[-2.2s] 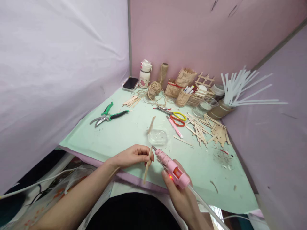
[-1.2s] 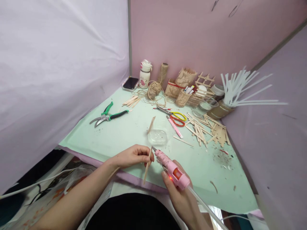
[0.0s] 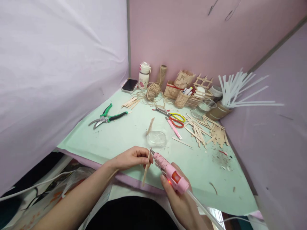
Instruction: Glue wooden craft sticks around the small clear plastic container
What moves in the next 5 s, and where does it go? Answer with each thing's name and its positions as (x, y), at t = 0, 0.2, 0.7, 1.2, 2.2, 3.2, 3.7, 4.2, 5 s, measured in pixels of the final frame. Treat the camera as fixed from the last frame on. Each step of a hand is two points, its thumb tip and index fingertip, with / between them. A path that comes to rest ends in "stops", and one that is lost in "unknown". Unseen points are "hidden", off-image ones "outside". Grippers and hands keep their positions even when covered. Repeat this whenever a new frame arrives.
pink hot glue gun: (171, 174) (172, 174) (173, 171) (172, 173) (189, 160) (197, 163) (219, 158) (214, 157) (205, 163)
wooden craft stick: (146, 167) (147, 167) (147, 167) (147, 167) (150, 183) (156, 180) (158, 170) (155, 155) (155, 165)
left hand: (152, 161)/(151, 164) (151, 161)/(151, 163) (152, 161)/(152, 163) (152, 161)/(152, 164) (158, 175)/(161, 183) (163, 169)/(164, 173) (162, 159)/(163, 161) (156, 147)/(158, 148) (158, 157)/(162, 158)
right hand: (162, 173)/(161, 174) (163, 173)/(163, 177) (164, 171)/(161, 173) (163, 172)/(159, 164) (170, 165)/(169, 163) (178, 161)/(179, 163) (200, 155)/(202, 157) (197, 154)/(198, 156) (189, 161)/(188, 157)

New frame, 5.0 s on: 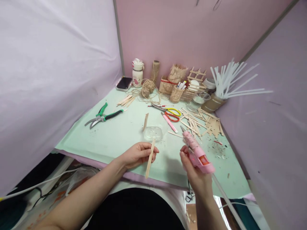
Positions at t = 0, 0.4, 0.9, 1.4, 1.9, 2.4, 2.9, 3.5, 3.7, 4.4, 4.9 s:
pink hot glue gun: (197, 153) (180, 161) (179, 161) (179, 161) (179, 162) (179, 162) (178, 162) (176, 162) (175, 161) (177, 158) (178, 155)
wooden craft stick: (150, 158) (149, 157) (149, 158) (150, 158) (150, 158) (150, 158) (149, 160) (148, 162) (144, 162) (142, 158) (145, 155)
right hand: (182, 152)/(182, 149) (170, 163)/(166, 158) (169, 161)/(166, 155) (169, 162)/(167, 159) (169, 162)/(167, 161) (168, 162)/(167, 162) (168, 162)/(169, 167) (167, 162)/(169, 168) (166, 161)/(169, 167) (168, 158)/(164, 147) (177, 151)/(172, 161)

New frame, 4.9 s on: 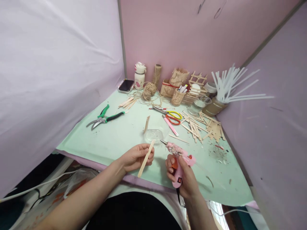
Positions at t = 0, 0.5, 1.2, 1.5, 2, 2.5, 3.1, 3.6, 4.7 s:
pink hot glue gun: (179, 158) (173, 163) (178, 163) (176, 159) (189, 165) (177, 162) (173, 158) stops
wooden craft stick: (146, 158) (148, 164) (148, 161) (150, 162) (147, 147) (147, 149) (146, 152) stops
left hand: (150, 150)/(153, 153) (153, 155)/(155, 156) (152, 154)/(155, 155) (153, 155)/(155, 156) (147, 139)/(149, 139) (150, 144)/(151, 141) (149, 146)/(149, 145) stops
right hand: (178, 155)/(173, 164) (173, 155)/(169, 168) (179, 155)/(175, 168) (177, 153)/(172, 163) (186, 166)/(180, 173) (167, 162)/(164, 167) (169, 157)/(165, 165) stops

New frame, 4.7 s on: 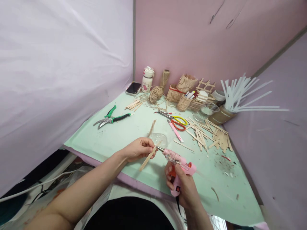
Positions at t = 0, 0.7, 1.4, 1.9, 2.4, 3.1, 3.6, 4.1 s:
pink hot glue gun: (179, 165) (179, 166) (179, 166) (180, 175) (174, 176) stops
wooden craft stick: (150, 156) (150, 156) (149, 157) (149, 148) (153, 151) stops
left hand: (155, 150)/(153, 151) (155, 151)/(154, 151) (155, 151)/(154, 151) (152, 141)/(154, 142) (154, 147)/(154, 146) (154, 151)/(154, 149) stops
right hand: (175, 164)/(170, 171) (174, 164)/(170, 171) (174, 163)/(170, 170) (168, 177)/(168, 177) (162, 176)/(161, 172) (161, 175)/(164, 179) (162, 175)/(166, 180) (162, 176)/(164, 176)

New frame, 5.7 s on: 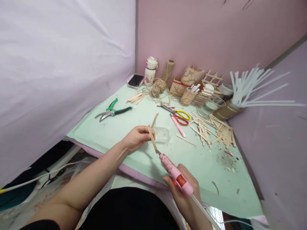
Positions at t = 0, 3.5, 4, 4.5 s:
pink hot glue gun: (176, 174) (163, 149) stops
wooden craft stick: (153, 139) (140, 131) stops
left hand: (154, 136)/(153, 135) (141, 132)/(143, 132) stops
right hand: (165, 175)/(164, 167) (156, 150)/(155, 141) stops

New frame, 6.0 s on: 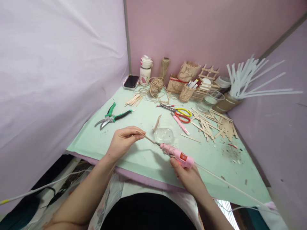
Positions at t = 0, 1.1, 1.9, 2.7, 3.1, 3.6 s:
pink hot glue gun: (177, 155) (200, 158) (196, 160) stops
wooden craft stick: (147, 138) (149, 130) (148, 124) (162, 132) (167, 131) (179, 128)
left hand: (144, 135)/(144, 135) (148, 127)/(150, 127) (146, 127)/(150, 125) (150, 121)/(162, 112) (157, 124)/(159, 124) (169, 122)/(169, 117)
right hand: (170, 156)/(163, 145) (197, 151)/(202, 150) (148, 125)/(149, 126) (171, 126)/(170, 129) (176, 127)/(175, 128) (186, 118)/(185, 119)

